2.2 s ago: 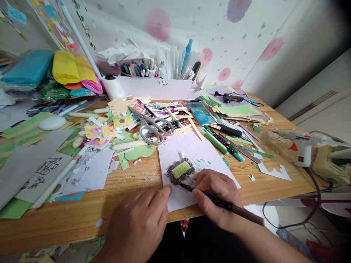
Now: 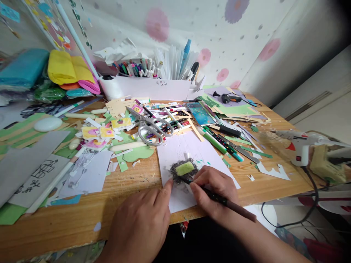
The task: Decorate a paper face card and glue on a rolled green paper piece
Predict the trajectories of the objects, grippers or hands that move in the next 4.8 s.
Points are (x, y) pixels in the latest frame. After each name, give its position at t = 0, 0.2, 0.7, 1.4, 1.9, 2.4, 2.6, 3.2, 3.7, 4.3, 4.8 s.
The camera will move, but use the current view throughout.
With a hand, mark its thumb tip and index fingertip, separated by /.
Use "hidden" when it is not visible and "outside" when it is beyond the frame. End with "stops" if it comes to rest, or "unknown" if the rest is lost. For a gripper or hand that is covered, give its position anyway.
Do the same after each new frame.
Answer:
black marker with brown end: (220, 199) (217, 203) (232, 199) (215, 200) (215, 197) (215, 196) (214, 197) (222, 189) (261, 170) hidden hidden
gray translucent marker cap: hidden hidden hidden hidden hidden hidden hidden hidden (151, 200) outside outside
left hand: (162, 200)/(171, 183) (163, 199)/(172, 183) (163, 202)/(173, 186) (161, 199)/(171, 182) (160, 198)/(170, 184) (159, 199)/(171, 184) (159, 198)/(171, 183) (159, 198)/(171, 183) (156, 195)/(161, 181) outside outside
right hand: (191, 184)/(196, 192) (189, 185)/(194, 193) (202, 182)/(210, 194) (188, 181)/(197, 195) (187, 181)/(196, 196) (187, 179)/(195, 194) (187, 179)/(195, 195) (195, 172)/(203, 188) (233, 153)/(237, 168) outside unknown

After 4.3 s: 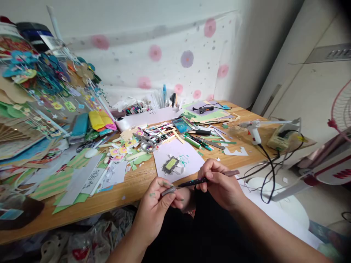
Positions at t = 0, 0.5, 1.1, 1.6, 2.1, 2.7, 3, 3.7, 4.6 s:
black marker with brown end: (206, 179) (206, 192) (207, 171) (180, 150) stops
green marker: (192, 142) (192, 142) (192, 142) (189, 141) (190, 154) (199, 175) (197, 172) (197, 158) (194, 161)
gray translucent marker cap: (168, 191) (177, 199) (179, 166) (176, 141) stops
clear cap of green marker: hidden hidden hidden hidden (175, 156) (181, 187) (178, 184) hidden hidden
left hand: (175, 190)/(170, 191) (187, 198)/(182, 201) (167, 185)/(163, 181) (179, 179)/(182, 172) (165, 180)/(166, 177) (182, 185)/(181, 195) (182, 183)/(180, 193) (174, 170)/(177, 169) (174, 172)/(177, 170)
right hand: (205, 173)/(206, 178) (206, 187)/(208, 189) (193, 171)/(194, 173) (192, 143)/(192, 144) (189, 156)/(191, 156) (179, 184)/(188, 183) (177, 180)/(187, 183) (182, 157)/(189, 161) (181, 160)/(188, 164)

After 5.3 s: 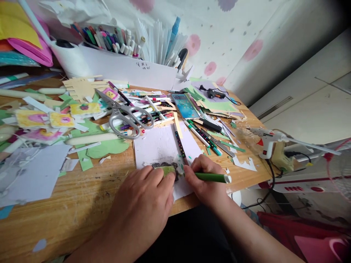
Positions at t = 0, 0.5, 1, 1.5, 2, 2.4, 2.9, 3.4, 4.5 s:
green paper face card with dark border: (166, 171) (167, 171) (167, 173) (172, 176) (172, 173) (173, 172) (173, 172) (173, 173) (168, 175)
green marker: (210, 178) (211, 177) (228, 168) (212, 153) (204, 154) (205, 154) (203, 156) (206, 155) (208, 151)
left hand: (167, 186)/(173, 183) (167, 187)/(173, 182) (165, 186)/(172, 186) (163, 169)/(165, 174) (165, 165)/(171, 172) (166, 167)/(171, 173) (167, 167)/(172, 173) (167, 168)/(173, 173) (156, 208)/(164, 204)
right hand: (187, 165)/(197, 177) (186, 168)/(197, 179) (203, 160)/(211, 170) (196, 147)/(204, 153) (186, 152)/(195, 158) (191, 150)/(199, 157) (189, 151)/(197, 157) (190, 151)/(198, 158) (196, 142)/(203, 151)

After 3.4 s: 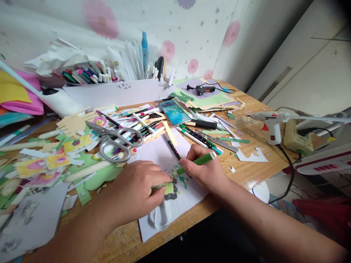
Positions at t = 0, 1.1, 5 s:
green paper face card with dark border: (168, 188) (161, 191) (148, 197)
green marker: (199, 161) (200, 156) (178, 143)
left hand: (163, 184)/(171, 187) (155, 232)/(164, 226) (127, 198)/(136, 199)
right hand: (182, 161)/(192, 166) (185, 150)/(196, 157) (160, 144)/(172, 148)

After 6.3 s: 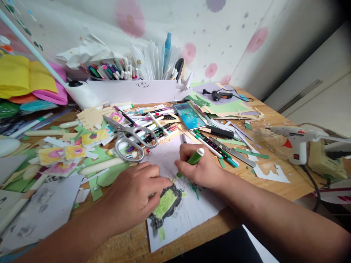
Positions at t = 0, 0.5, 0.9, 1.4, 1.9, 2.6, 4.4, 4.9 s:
green paper face card with dark border: (165, 204) (165, 204) (164, 204) (167, 206) (188, 208) (157, 179) stops
green marker: (191, 161) (191, 165) (207, 138) (213, 137) (217, 130) (211, 140) (191, 155) (194, 153)
clear cap of green marker: hidden hidden (126, 187) (149, 186) (145, 211) (131, 167) hidden hidden
left hand: (156, 186)/(171, 189) (156, 187)/(170, 190) (145, 180)/(150, 177) (159, 186)/(159, 189) (172, 200)/(174, 197) (148, 163)/(151, 163) (139, 172)/(150, 173) unknown
right hand: (177, 165)/(188, 167) (178, 167)/(188, 169) (194, 134)/(202, 141) (201, 131)/(208, 139) (208, 125)/(213, 132) (196, 136)/(206, 142) (176, 154)/(187, 160) (178, 152)/(188, 159)

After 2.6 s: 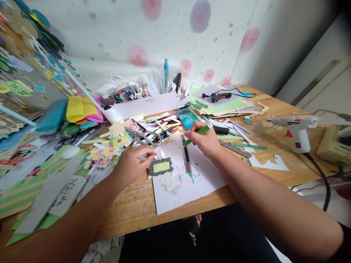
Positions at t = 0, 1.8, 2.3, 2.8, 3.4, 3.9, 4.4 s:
green marker: (197, 134) (185, 148) (186, 146) (186, 153) (185, 159) stops
left hand: (154, 155)/(156, 156) (149, 163)/(158, 165) unknown
right hand: (185, 133)/(194, 137) (174, 148)/(182, 152) (175, 147)/(183, 151) (173, 155)/(183, 158) (172, 162)/(183, 165) (172, 161)/(183, 164) (173, 159)/(183, 163)

